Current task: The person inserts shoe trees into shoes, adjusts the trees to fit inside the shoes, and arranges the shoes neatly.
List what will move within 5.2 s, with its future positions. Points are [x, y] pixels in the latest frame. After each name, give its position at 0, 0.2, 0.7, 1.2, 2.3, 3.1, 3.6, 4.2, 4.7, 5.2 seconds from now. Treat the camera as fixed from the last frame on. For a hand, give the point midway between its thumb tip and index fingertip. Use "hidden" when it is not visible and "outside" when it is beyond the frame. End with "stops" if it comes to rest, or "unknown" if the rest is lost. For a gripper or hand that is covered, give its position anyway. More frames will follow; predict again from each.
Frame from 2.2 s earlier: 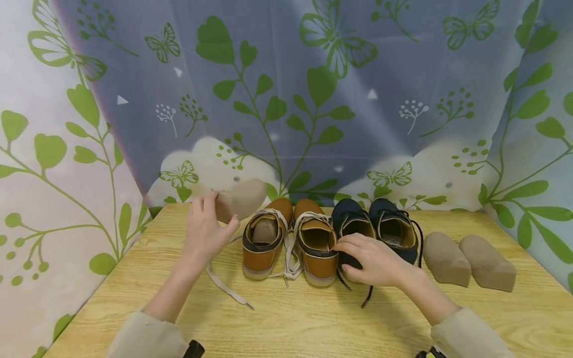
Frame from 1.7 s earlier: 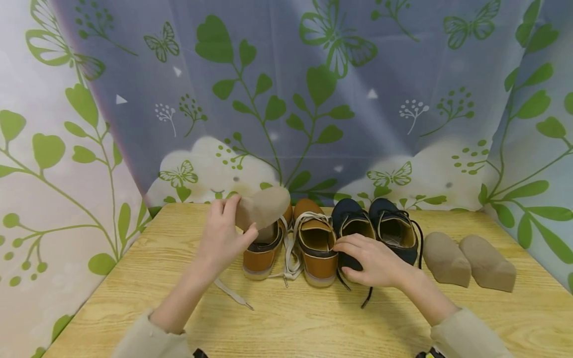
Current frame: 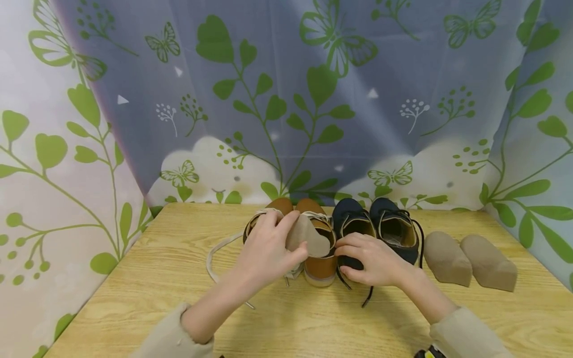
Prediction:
beige shoe tree: [308, 237] [310, 236] [313, 233] [317, 231] [320, 232] [324, 233] stops
left hand: [301, 225] [304, 226] [311, 225] [316, 226] [322, 228] [325, 230] [327, 229] [327, 231] [322, 232] [327, 233]

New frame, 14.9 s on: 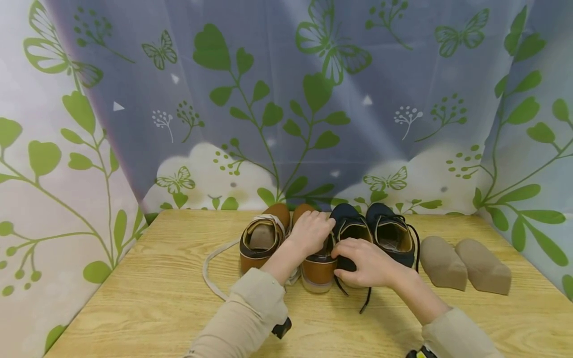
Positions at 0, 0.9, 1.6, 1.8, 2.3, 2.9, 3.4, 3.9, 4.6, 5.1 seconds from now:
left hand: [325, 228] [325, 228] [331, 240] [335, 244] [340, 254] [344, 258] stops
right hand: [331, 262] [331, 260] [345, 264] [352, 263] [368, 262] [393, 254] [412, 249] [428, 253] [440, 262] [438, 267]

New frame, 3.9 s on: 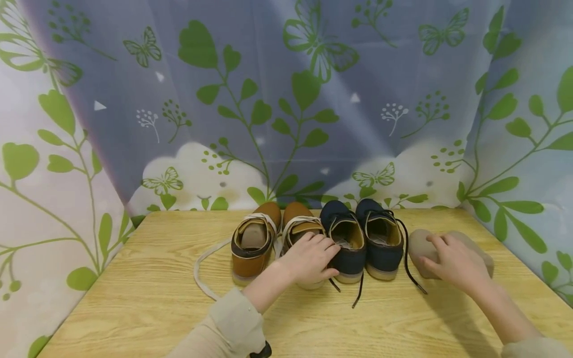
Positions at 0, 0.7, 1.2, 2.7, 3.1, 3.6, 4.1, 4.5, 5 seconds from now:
beige shoe tree: [425, 251] [427, 253] [426, 251] [432, 246] [441, 237] [447, 223] [434, 220] [409, 223] [387, 225]
right hand: [416, 246] [427, 255] [426, 259] [439, 239] [447, 229] [457, 217] [438, 212] [421, 213] [400, 214]

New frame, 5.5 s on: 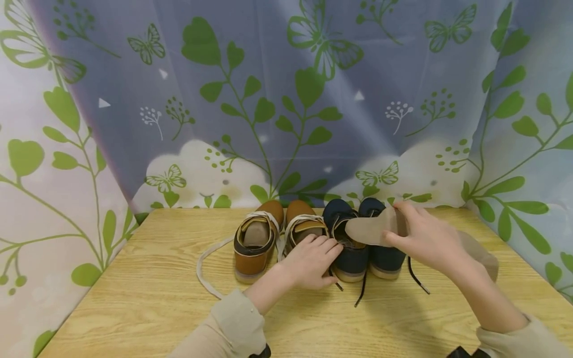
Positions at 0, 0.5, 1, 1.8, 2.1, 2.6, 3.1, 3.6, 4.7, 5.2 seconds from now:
beige shoe tree: [373, 228] [363, 228] [357, 228] [355, 228] [354, 228] [354, 229] [352, 229] [351, 228] stops
right hand: [383, 216] [372, 216] [366, 215] [361, 215] [360, 216] [360, 218] [358, 218] [356, 219] [351, 217] [351, 217]

